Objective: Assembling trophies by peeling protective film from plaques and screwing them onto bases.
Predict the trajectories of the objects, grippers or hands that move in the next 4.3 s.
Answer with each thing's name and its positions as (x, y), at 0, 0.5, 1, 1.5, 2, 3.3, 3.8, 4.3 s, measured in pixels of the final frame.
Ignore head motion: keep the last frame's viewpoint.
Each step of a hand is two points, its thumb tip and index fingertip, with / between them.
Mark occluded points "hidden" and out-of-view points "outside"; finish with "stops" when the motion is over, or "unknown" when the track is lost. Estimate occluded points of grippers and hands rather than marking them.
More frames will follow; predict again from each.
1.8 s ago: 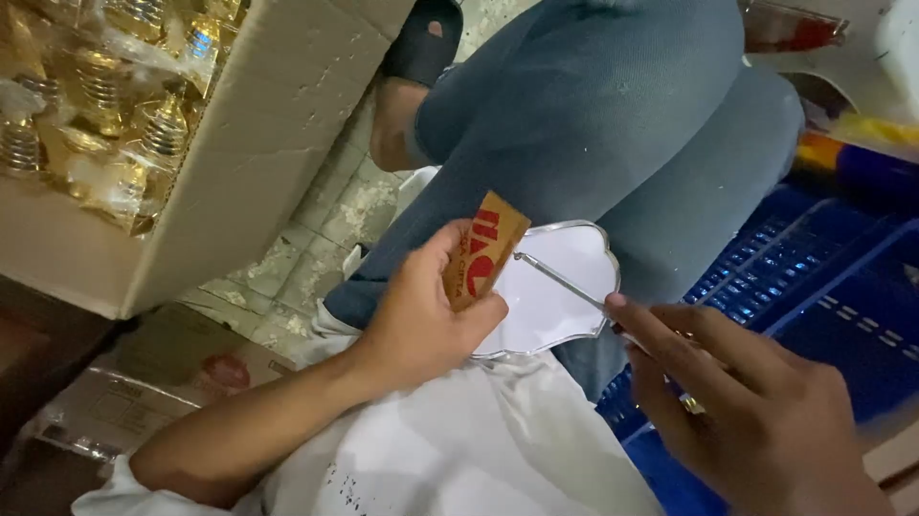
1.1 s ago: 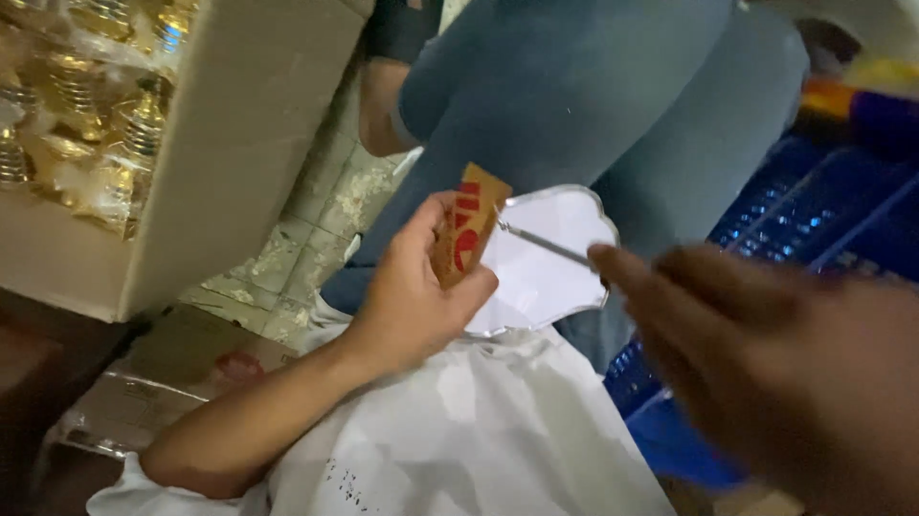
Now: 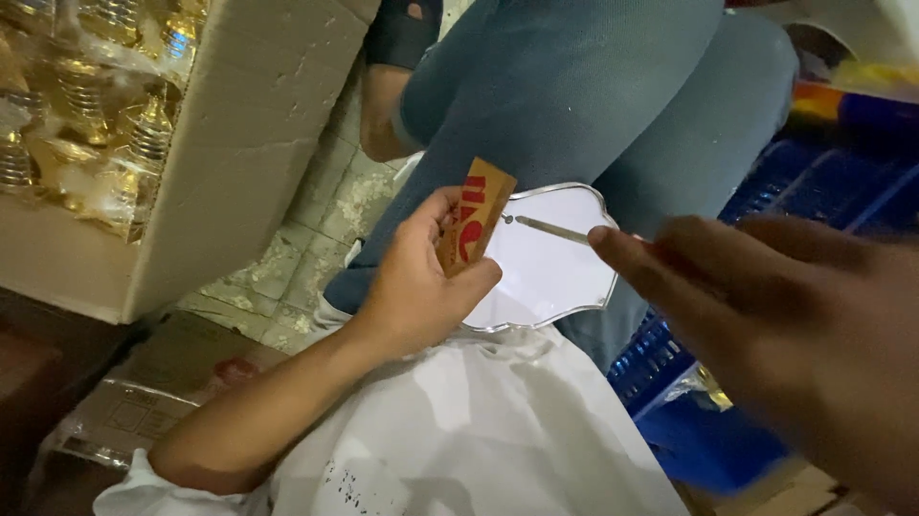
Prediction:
blue and white acrylic plaque with base: (531, 255) (532, 255) (532, 254) (517, 270) (501, 270) (513, 303) (520, 307) (524, 317)
red-handled screwdriver: (586, 239) (578, 243) (595, 263) (582, 293) (608, 369) (534, 430) (555, 425) (534, 443)
left hand: (494, 265)/(483, 198) (490, 263)/(489, 208) (493, 261)/(494, 204) (476, 298)/(441, 212) (477, 308)/(443, 242) (481, 349)/(451, 326) (489, 355)/(471, 332) (497, 373)/(473, 349)
right hand: (715, 393)/(611, 248) (709, 344)/(585, 236) (584, 299)/(619, 274) (626, 370)/(605, 334) (628, 395)/(585, 358) (554, 474)/(537, 416) (578, 482)/(568, 411) (551, 481)/(554, 437)

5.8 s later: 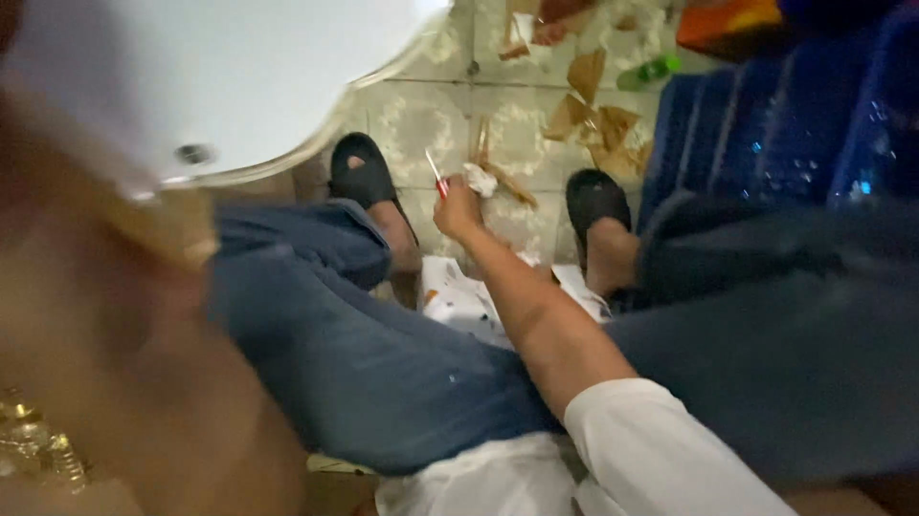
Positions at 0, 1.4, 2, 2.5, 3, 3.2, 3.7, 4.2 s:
blue and white acrylic plaque with base: hidden (500, 44) outside outside outside outside outside outside
right hand: (441, 201)/(447, 186) outside outside (415, 29)/outside (399, 20)/(391, 4) outside outside outside

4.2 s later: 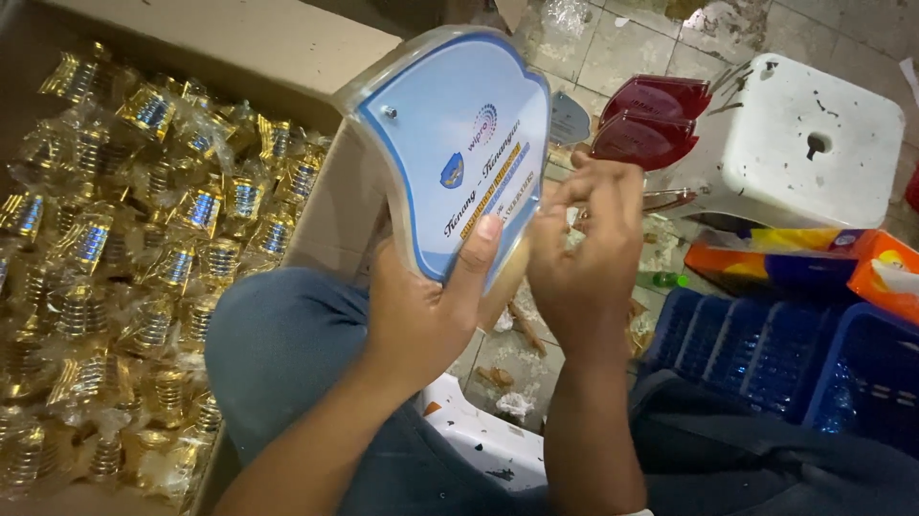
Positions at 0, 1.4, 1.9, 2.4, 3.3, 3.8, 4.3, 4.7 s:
blue and white acrylic plaque with base: (462, 165) (471, 163) (470, 166) (481, 196) (445, 166) (442, 162) (455, 142) (512, 212)
small paper-wrapped glue bottle: hidden hidden hidden hidden hidden hidden (611, 132) (662, 194)
left hand: (494, 231)/(474, 172) (494, 227)/(492, 220) (477, 220)/(468, 216) (487, 226)/(485, 182) (463, 198)/(442, 154) (463, 187)/(436, 151) (480, 188)/(452, 136) (542, 320)/(522, 198)
right hand: (569, 212)/(562, 209) (466, 126)/(474, 102) (598, 79)/(591, 76) (566, 91)/(563, 86) (536, 259)/(542, 248) (507, 270)/(510, 261) (601, 135)/(596, 128) (700, 189)/(652, 189)

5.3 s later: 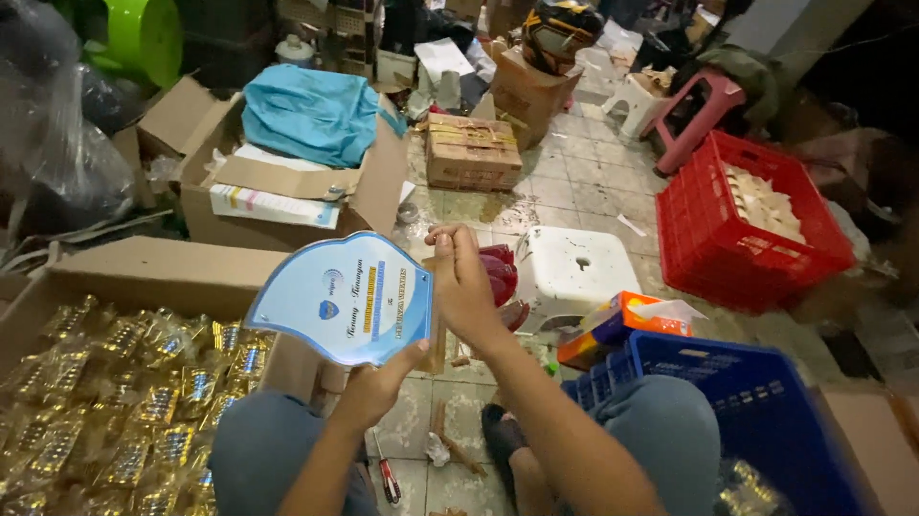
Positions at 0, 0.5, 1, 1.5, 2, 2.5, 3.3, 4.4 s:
blue and white acrylic plaque with base: (352, 301) (398, 321) (404, 339) (421, 354) (432, 344) (434, 339) (454, 336) (468, 347)
small paper-wrapped glue bottle: (437, 238) (472, 269) (502, 295) (498, 297) (497, 297) (497, 296) (492, 297) (498, 310)
left hand: (423, 341)/(406, 305) (466, 356)/(450, 345) (480, 355)/(460, 307) (480, 347)/(446, 308) (463, 329)/(439, 302) (471, 324)/(437, 301) (477, 341)/(451, 294) (485, 362)/(454, 298)
right hand: (441, 237)/(427, 245) (455, 277)/(448, 274) (472, 296)/(476, 285) (471, 298)/(477, 286) (470, 298)/(473, 288) (471, 300)/(473, 291) (464, 299)/(471, 289) (474, 322)/(481, 291)

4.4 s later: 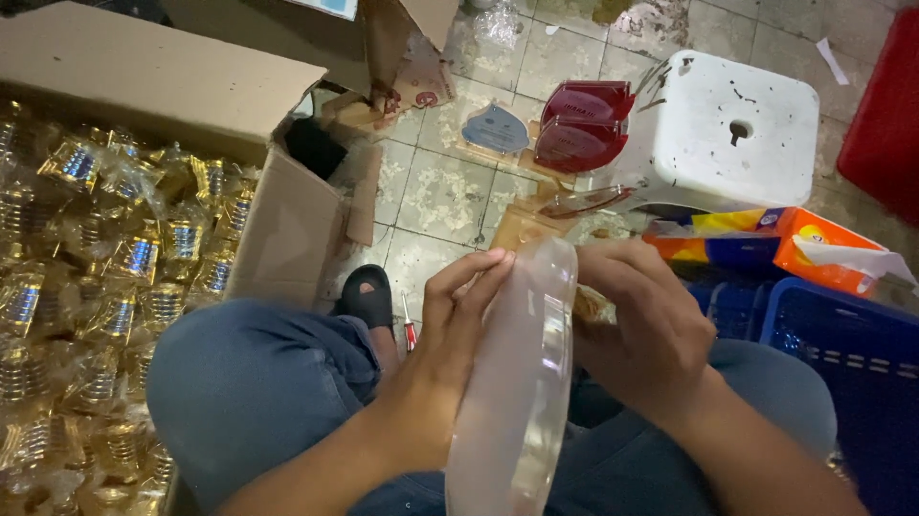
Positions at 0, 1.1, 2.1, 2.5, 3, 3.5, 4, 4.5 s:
blue and white acrylic plaque with base: (514, 373) (462, 363) (500, 361) (492, 362) (468, 363) (492, 363) stops
small paper-wrapped glue bottle: (592, 305) (578, 304) (575, 302) (574, 300) (568, 299) (575, 299) (575, 303) (566, 299)
left hand: (539, 410)/(509, 262) (516, 369)/(485, 259) (521, 371)/(497, 258) (501, 344)/(499, 257) (515, 343)/(487, 260) (485, 340)/(493, 253) (511, 355)/(495, 257) (530, 364)/(505, 264)
right hand: (537, 302)/(568, 266) (534, 270)/(539, 254) (524, 274)/(538, 264) (526, 274)/(537, 260) (534, 274)/(536, 260) (532, 276)/(535, 259) (527, 275)/(536, 262) (517, 274)/(533, 254)

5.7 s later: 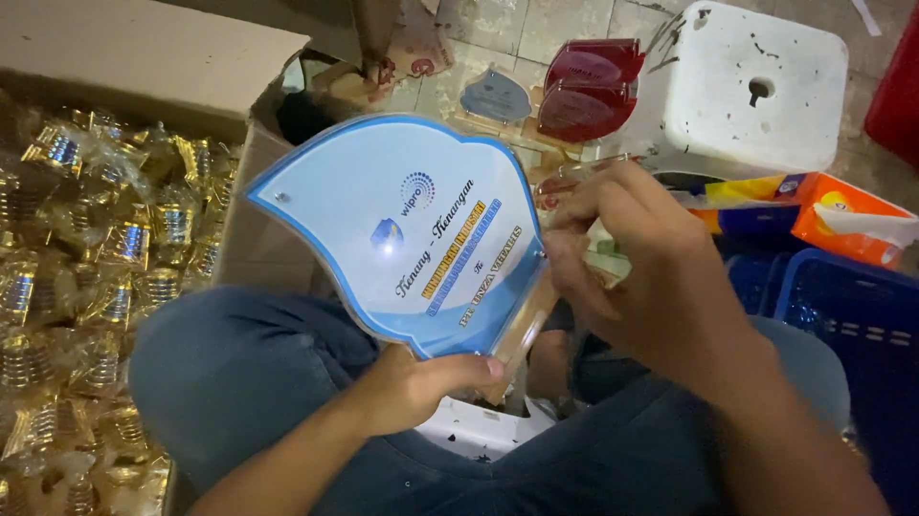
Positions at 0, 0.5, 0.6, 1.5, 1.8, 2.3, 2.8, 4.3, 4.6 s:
blue and white acrylic plaque with base: (419, 244) (430, 238) (431, 242) (449, 274) (507, 325) (548, 319) (342, 204) (589, 259) (592, 233)
small paper-wrapped glue bottle: (605, 258) (574, 267) (571, 267) hidden hidden hidden hidden hidden hidden
left hand: (496, 356)/(500, 283) (490, 345)/(494, 309) (490, 345)/(499, 299) (498, 344)/(484, 283) (521, 343)/(485, 223) (490, 364)/(492, 228) (400, 261)/(373, 268) (504, 369)/(489, 268) (496, 331)/(466, 270)
right hand: (548, 243)/(560, 240) (537, 267)/(542, 248) (536, 257)/(545, 248) (522, 237)/(515, 220) (499, 244)/(511, 206) (523, 193)/(520, 178) (506, 187)/(516, 198) (709, 272)/(691, 267) (711, 260)/(690, 252)

